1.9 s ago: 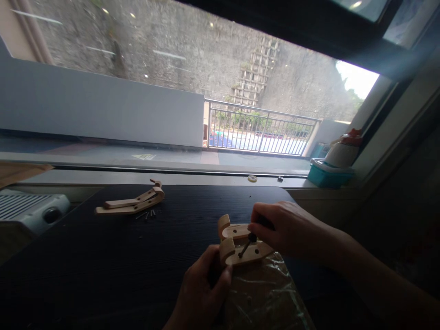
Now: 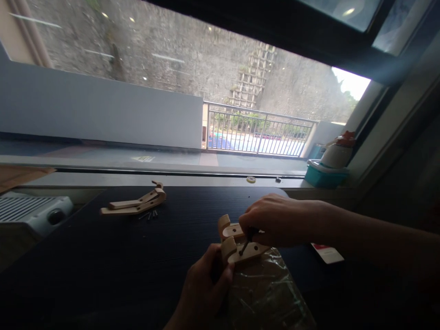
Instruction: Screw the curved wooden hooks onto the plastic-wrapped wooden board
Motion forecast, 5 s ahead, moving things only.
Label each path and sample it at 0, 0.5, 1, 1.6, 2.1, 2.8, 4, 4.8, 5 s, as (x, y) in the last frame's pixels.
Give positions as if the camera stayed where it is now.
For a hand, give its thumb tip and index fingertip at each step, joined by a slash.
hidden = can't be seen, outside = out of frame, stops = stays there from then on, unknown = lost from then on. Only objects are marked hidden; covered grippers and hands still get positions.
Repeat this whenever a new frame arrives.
right hand: (259, 238)/(258, 241) (259, 236)/(260, 243) (253, 236)/(255, 245) (256, 236)/(255, 245) (264, 237)/(259, 242) (262, 240)/(256, 244) (252, 236)/(257, 243) (243, 231)/(250, 233) (238, 226)/(248, 229)

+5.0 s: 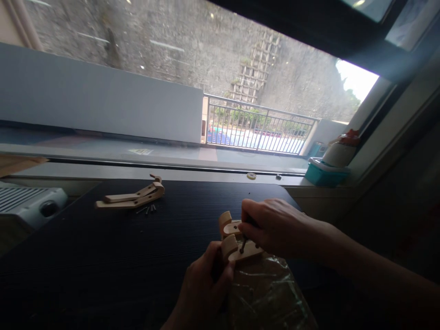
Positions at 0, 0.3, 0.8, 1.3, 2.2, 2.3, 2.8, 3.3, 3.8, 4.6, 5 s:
plastic-wrapped wooden board with two hooks: (261, 279) (262, 277) (262, 277) (262, 277) (261, 276) (262, 277) (261, 278) (262, 278) (264, 272) (233, 232) (217, 216)
black-handled screwdriver: (246, 237) (248, 239) (249, 235) (250, 234) (251, 231) (252, 232) (253, 235) (251, 224) (283, 257) (260, 210) (237, 268)
left hand: (230, 263)/(230, 259) (231, 262)/(230, 259) (230, 262)/(230, 257) (230, 261)/(228, 258) (230, 263)/(229, 259) (230, 262)/(228, 259) (230, 262)/(229, 258) (232, 262)/(230, 256) (207, 259)/(209, 248) (212, 219)/(194, 195) (209, 241)/(182, 211)
right hand: (241, 224)/(251, 227) (253, 231)/(257, 235) (247, 222)/(256, 229) (255, 222)/(259, 230) (253, 220)/(257, 227) (251, 219)/(259, 228) (258, 222)/(258, 230) (246, 202)/(250, 213) (299, 250)/(294, 253) (271, 215)/(264, 204) (242, 280)/(231, 265)

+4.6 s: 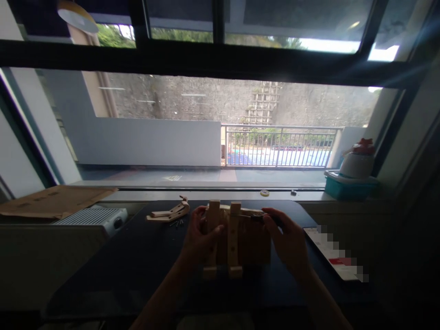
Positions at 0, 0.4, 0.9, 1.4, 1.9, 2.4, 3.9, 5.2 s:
plastic-wrapped wooden board with two hooks: (238, 237) (229, 226) stops
black-handled screwdriver: (258, 218) (246, 272) (250, 265) (245, 262) (246, 258) (242, 258) (245, 260) (243, 256)
left hand: (222, 226)/(210, 208) (222, 246)/(202, 222) (217, 236)/(207, 224) (221, 237)/(207, 225) (221, 240)/(209, 228) (222, 241)/(209, 230) (223, 243)/(211, 232) (223, 245)/(210, 233)
right hand: (266, 221)/(263, 214) (250, 283)/(241, 269) (252, 268)/(247, 254) (247, 267)/(242, 253) (249, 263)/(242, 253) (247, 266)/(238, 254) (244, 262)/(234, 251) (240, 258)/(233, 253)

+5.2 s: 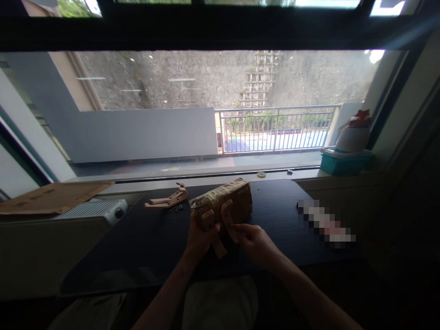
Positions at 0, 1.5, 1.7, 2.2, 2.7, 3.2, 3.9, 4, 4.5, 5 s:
black-handled screwdriver: (239, 231) (241, 223) (239, 226) (243, 240) (237, 234) (234, 234) (241, 238) (242, 239) (241, 235) (240, 234)
left hand: (219, 223)/(206, 214) (214, 216)/(205, 211) (215, 216)/(205, 211) (209, 214)/(208, 211) (209, 214)/(209, 210) (212, 219)/(205, 213) (215, 223)/(204, 216) stops
right hand: (236, 233)/(230, 229) (247, 229)/(239, 232) (242, 228)/(238, 228) (247, 242)/(242, 235) (242, 239)/(236, 232) (243, 237)/(233, 237) (240, 241)/(236, 235) (242, 242)/(238, 235) (245, 241)/(238, 234) (249, 240)/(239, 234)

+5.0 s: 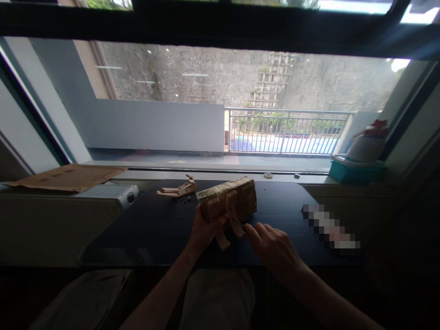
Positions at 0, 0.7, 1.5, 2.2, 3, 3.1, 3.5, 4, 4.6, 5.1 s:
right hand: (256, 235)/(246, 228) (254, 232)/(245, 230) (252, 232)/(246, 228) (252, 232)/(247, 226) (252, 230)/(249, 226) (252, 231)/(248, 224) (251, 228)/(246, 225) (253, 233)/(244, 230) (252, 233)/(244, 225) (247, 229)/(244, 223)

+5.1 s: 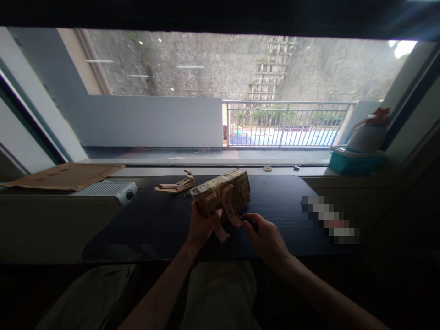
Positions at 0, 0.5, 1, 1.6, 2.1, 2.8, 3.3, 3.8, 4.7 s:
black-handled screwdriver: (245, 219) (244, 221) (243, 218) (243, 218) (245, 218) (257, 211) (259, 203) (255, 226) (242, 224)
right hand: (246, 223)/(243, 217) (246, 224)/(240, 218) (251, 224)/(241, 217) (247, 224)/(241, 218) (243, 217)/(241, 223) (255, 204)/(253, 207) (253, 203)/(251, 205) (259, 229)/(251, 214) (248, 229)/(239, 225)

